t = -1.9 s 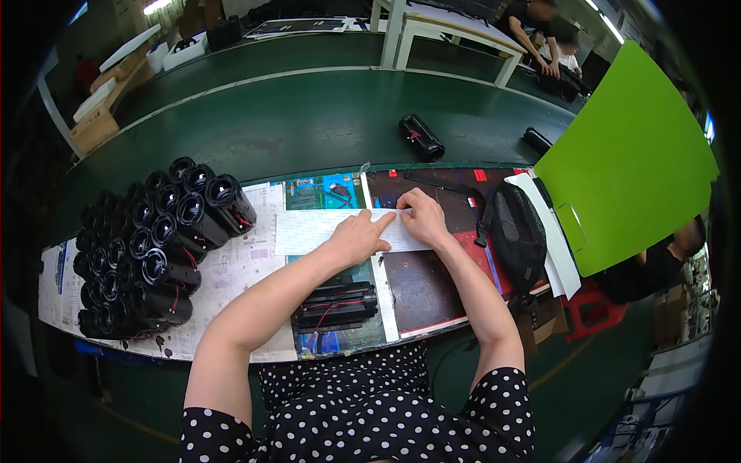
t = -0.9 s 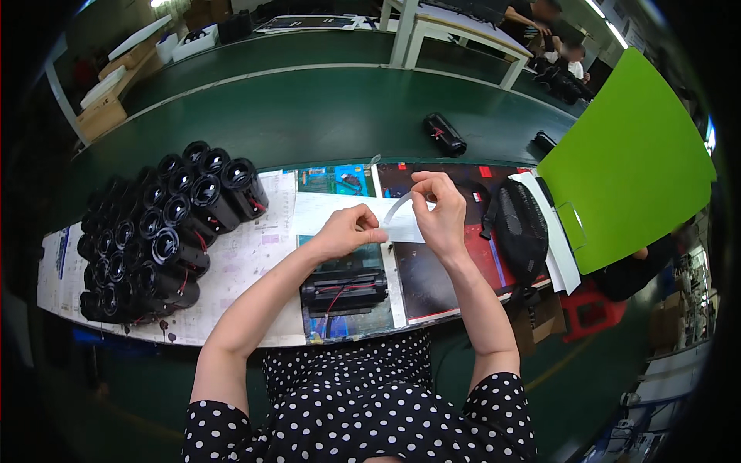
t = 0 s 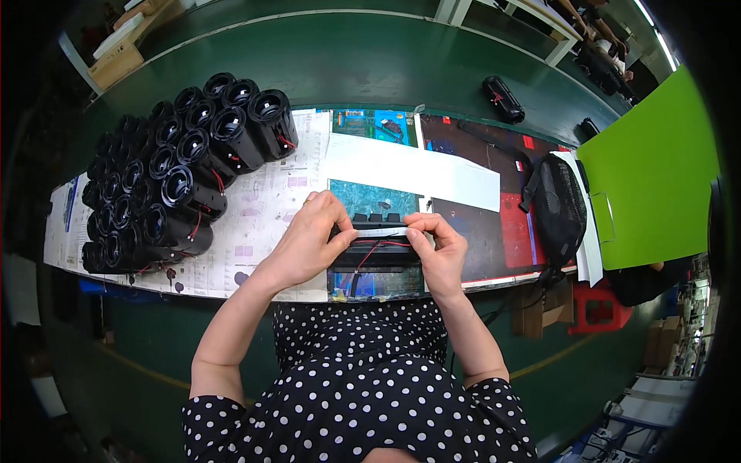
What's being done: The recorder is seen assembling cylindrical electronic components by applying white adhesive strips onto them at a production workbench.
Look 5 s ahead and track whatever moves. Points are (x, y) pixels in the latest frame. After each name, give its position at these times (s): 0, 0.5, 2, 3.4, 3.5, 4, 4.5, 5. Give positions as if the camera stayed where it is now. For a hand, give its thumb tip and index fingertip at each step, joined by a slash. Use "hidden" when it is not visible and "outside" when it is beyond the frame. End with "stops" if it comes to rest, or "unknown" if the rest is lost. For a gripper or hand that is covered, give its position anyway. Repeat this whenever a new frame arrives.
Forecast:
black cylindrical speaker housing with red wires: (376, 249) (376, 249) (376, 249) (376, 249) (376, 249) (378, 244) (375, 242) (412, 108)
thin white adhesive strip: (381, 233) (381, 230) (379, 228) (381, 251) (381, 251) (387, 250) (379, 255) hidden
left hand: (351, 235)/(340, 231) (349, 235)/(342, 230) (350, 231)/(343, 227) (350, 250)/(340, 250) (350, 250)/(340, 250) (357, 263)/(353, 251) (371, 267)/(355, 251) (286, 149)/(276, 128)
right hand: (409, 231)/(408, 229) (409, 232)/(411, 229) (406, 216)/(409, 207) (412, 246)/(414, 241) (411, 246)/(414, 242) (415, 260)/(416, 251) (395, 260)/(407, 252) (423, 131)/(442, 121)

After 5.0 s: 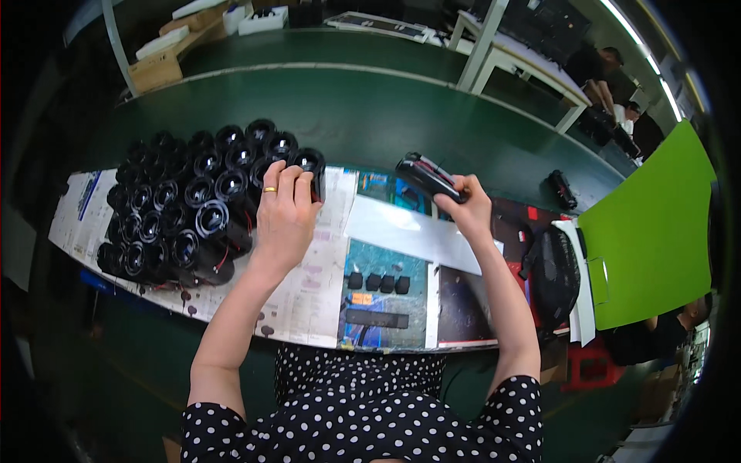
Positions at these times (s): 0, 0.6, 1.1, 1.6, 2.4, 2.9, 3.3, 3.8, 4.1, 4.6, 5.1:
black cylindrical speaker housing with red wires: (431, 179) (468, 165) stops
black cylindrical speaker housing with red wires: (307, 176) (373, 272) (383, 300) stops
thin white adhesive strip: hidden hidden hidden hidden hidden (443, 232) (419, 237) (396, 266) (385, 289) (380, 281) (384, 291)
left hand: (315, 205)/(309, 185) (346, 262)/(328, 262) (351, 301)/(338, 302) (417, 260)/(424, 242) (439, 260)/(450, 234) (418, 258)/(410, 246) (396, 260)/(390, 258) (371, 271)/(359, 267) (356, 291)/(346, 286) (349, 286)/(344, 282) (353, 292)/(347, 287)
right hand: (438, 201)/(456, 192) (398, 301)/(409, 246) (409, 319)/(409, 284) (464, 241)/(463, 227) (466, 228)/(466, 226) (465, 221)/(466, 219) (443, 225)/(444, 225) (422, 260)/(421, 256) (410, 287)/(411, 285) (408, 282)/(411, 282) (410, 294)/(414, 293)

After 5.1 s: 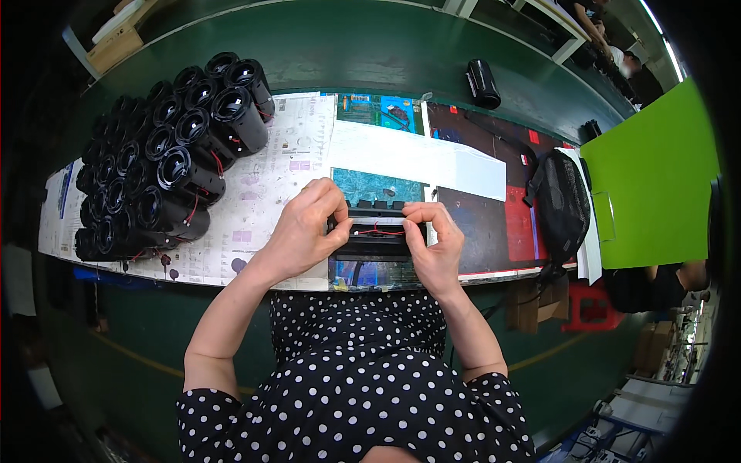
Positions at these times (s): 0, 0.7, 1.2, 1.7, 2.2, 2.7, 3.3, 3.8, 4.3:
thin white adhesive strip: (377, 220) (377, 219) (370, 219) (374, 216) (379, 232) (384, 248) (379, 241) (385, 241) (380, 245)
left hand: (342, 225)/(335, 219) (344, 225)/(338, 220) (353, 256)/(349, 206) (349, 246)/(343, 205) (344, 219)/(337, 215) (351, 252)/(341, 250) (347, 239)/(338, 237) (360, 260)/(362, 251) (369, 256)/(349, 243)
right hand: (407, 221)/(411, 221) (406, 223)/(412, 218) (399, 226)/(399, 210) (405, 223)/(403, 206) (398, 188)/(399, 181) (416, 244)/(419, 241) (414, 241)/(413, 237) (407, 256)/(410, 243) (397, 254)/(410, 244)

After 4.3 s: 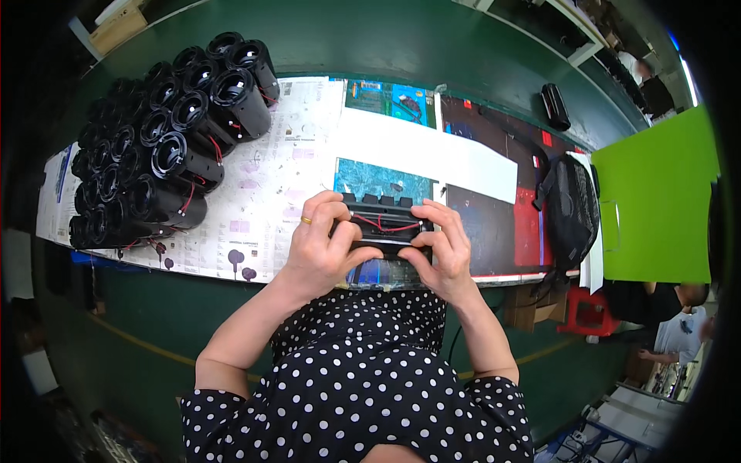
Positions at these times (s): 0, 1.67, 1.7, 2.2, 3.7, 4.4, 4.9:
black cylindrical speaker housing with red wires: (383, 226) (481, 62) stops
black cylindrical speaker housing with red wires: (241, 104) (384, 231) stops
thin white adhesive strip: hidden hidden hidden hidden (409, 152) (391, 205) (386, 215)
left hand: (373, 252)/(352, 239) (348, 214)/(334, 203) (347, 213)/(334, 203) (423, 160)/(432, 142) (385, 170)/(376, 171) (355, 206)/(345, 201) (348, 216)/(344, 215)
right hand: (401, 252)/(416, 243) (418, 250)/(408, 208) (418, 250)/(408, 208) (468, 153)/(464, 137) (438, 143)/(435, 142) (422, 205)/(421, 204) (415, 219)/(419, 219)

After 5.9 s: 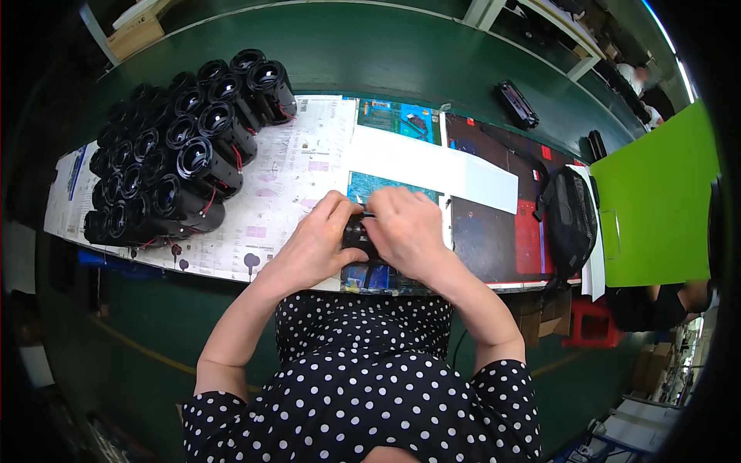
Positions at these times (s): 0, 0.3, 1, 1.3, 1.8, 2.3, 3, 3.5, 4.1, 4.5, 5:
black cylindrical speaker housing with red wires: (368, 235) (391, 239) (391, 239) (391, 239) (391, 239) (391, 239) (397, 232) (402, 231) (409, 137) (416, 72) (458, 77)
black cylindrical speaker housing with red wires: (189, 205) (189, 205) (189, 205) (189, 205) (189, 205) (189, 205) (189, 205) (189, 205) (189, 205) (189, 203) (386, 238)
thin white adhesive strip: (393, 226) (393, 226) (394, 237) (395, 242) (395, 243) (394, 242) (402, 244) hidden hidden hidden hidden
left hand: (362, 255)/(358, 212) (361, 223)/(353, 215) (353, 231)/(345, 230) (365, 241)/(354, 238) (363, 241)/(352, 238) (363, 240)/(350, 238) (390, 258)/(399, 244) (393, 260)/(396, 245) (273, 219)/(254, 213) (185, 226)/(173, 202) (356, 219)/(337, 231)
right hand: (373, 222)/(379, 210) (427, 230)/(432, 222) (422, 214)/(430, 208) (427, 243)/(434, 240) (426, 247)/(428, 244) (429, 257)/(426, 250) (409, 255)/(414, 241) (410, 258)/(424, 252) (435, 167)/(454, 150) (416, 103)/(424, 81) (407, 269)/(415, 216)

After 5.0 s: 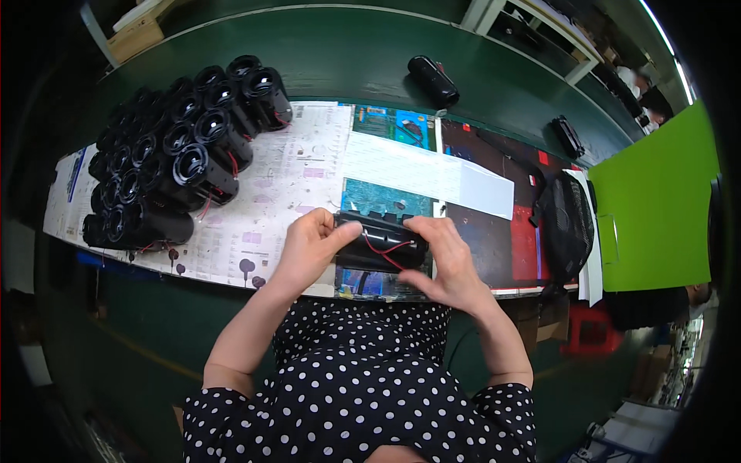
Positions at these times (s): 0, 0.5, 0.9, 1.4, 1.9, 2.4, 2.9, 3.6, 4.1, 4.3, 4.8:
black cylindrical speaker housing with red wires: (380, 244) (383, 242) (385, 243) (385, 243) (385, 243) (385, 243) (385, 243) (385, 243) (366, 243) (361, 242) (382, 244)
thin white adhesive strip: hidden hidden hidden hidden (454, 158) (401, 175) (386, 228) (395, 228) (367, 222) (365, 222) (393, 232)
left hand: (350, 226)/(332, 237) (355, 227)/(330, 251) (366, 182)/(360, 179) (437, 201)/(445, 169) (426, 200)/(417, 172) (377, 187)/(367, 188) (356, 228)/(344, 225) (350, 233)/(347, 226) (354, 262)/(349, 219) (351, 257)/(345, 217) (359, 228)/(350, 221)
right hand: (401, 275)/(409, 222) (408, 244)/(406, 223) (464, 182)/(465, 169) (457, 166)/(457, 161) (479, 149)/(480, 149) (425, 176)/(424, 174) (416, 230)/(417, 229) (415, 232)/(422, 232) (383, 228)/(381, 209) (371, 227)/(371, 203) (417, 227)/(419, 212)

